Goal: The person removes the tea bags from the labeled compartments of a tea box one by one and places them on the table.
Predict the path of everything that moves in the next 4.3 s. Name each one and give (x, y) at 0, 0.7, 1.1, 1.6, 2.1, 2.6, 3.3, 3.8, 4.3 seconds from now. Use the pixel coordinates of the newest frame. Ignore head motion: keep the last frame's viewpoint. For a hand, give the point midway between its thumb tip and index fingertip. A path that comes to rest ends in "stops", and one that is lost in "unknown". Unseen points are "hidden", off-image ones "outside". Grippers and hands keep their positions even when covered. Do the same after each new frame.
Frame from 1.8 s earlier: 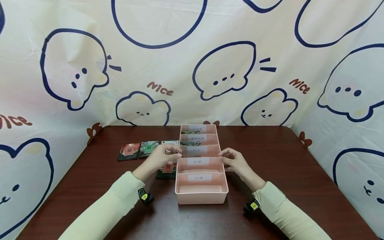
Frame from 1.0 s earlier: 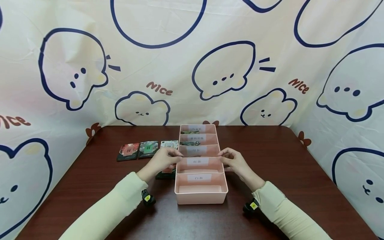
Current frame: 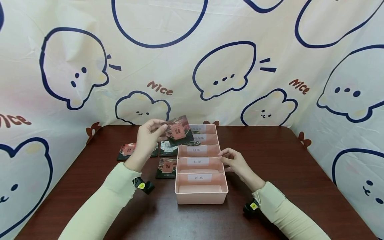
red-label tea bag: (179, 131) (165, 138) (157, 147) (144, 161) (144, 168) (145, 169) stops
left hand: (163, 124) (152, 127) (145, 137) (133, 149) (135, 158) (136, 159) (138, 162) stops

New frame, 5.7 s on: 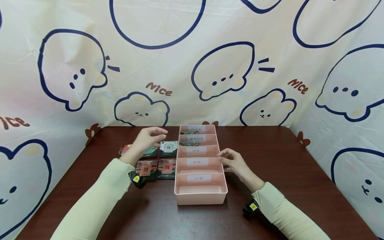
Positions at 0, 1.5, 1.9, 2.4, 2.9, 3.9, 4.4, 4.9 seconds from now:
teal-label tea bag: (190, 144) (192, 143) (190, 138) (182, 130) (166, 131) (125, 154) (121, 168) (121, 173)
left hand: (162, 134) (181, 145) (180, 136) (174, 119) (156, 121) (118, 144) (116, 157) (117, 165)

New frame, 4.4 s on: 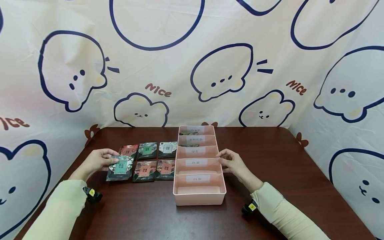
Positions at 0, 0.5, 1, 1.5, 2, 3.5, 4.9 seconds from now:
teal-label tea bag: (190, 145) (190, 145) (190, 145) (190, 145) (190, 145) (190, 145) (183, 124)
left hand: (116, 158) (117, 165) (118, 166) (119, 167) (119, 166) (178, 144) (168, 121)

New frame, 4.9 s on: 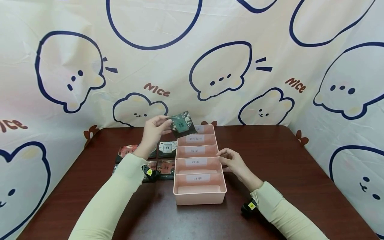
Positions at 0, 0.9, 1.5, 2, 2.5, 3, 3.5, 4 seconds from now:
teal-label tea bag: (182, 124) (169, 134) (159, 157) (160, 178) (163, 191) (163, 195) stops
left hand: (168, 120) (153, 125) (145, 148) (149, 166) (156, 178) (156, 183) (157, 185) (158, 187)

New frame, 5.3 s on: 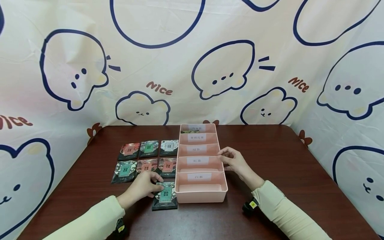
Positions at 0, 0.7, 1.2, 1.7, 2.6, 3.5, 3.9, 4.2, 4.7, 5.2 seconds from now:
green and yellow tea bag: (190, 131) (190, 131) (190, 131) (190, 131) (191, 131) (191, 128) (187, 121) (183, 121) (171, 129) (158, 145)
left hand: (160, 186) (160, 160) (173, 126) (179, 130) (181, 132) (183, 125) (178, 114) (173, 111) (163, 118) (150, 133)

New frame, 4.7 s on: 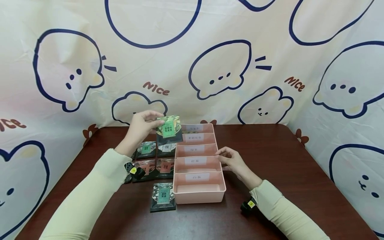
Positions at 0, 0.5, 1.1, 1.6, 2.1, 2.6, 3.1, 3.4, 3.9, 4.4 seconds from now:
green and yellow tea bag: (169, 129) (155, 145) (143, 169) (137, 186) (136, 195) (138, 197) stops
left hand: (160, 119) (148, 134) (136, 157) (133, 174) (133, 183) stops

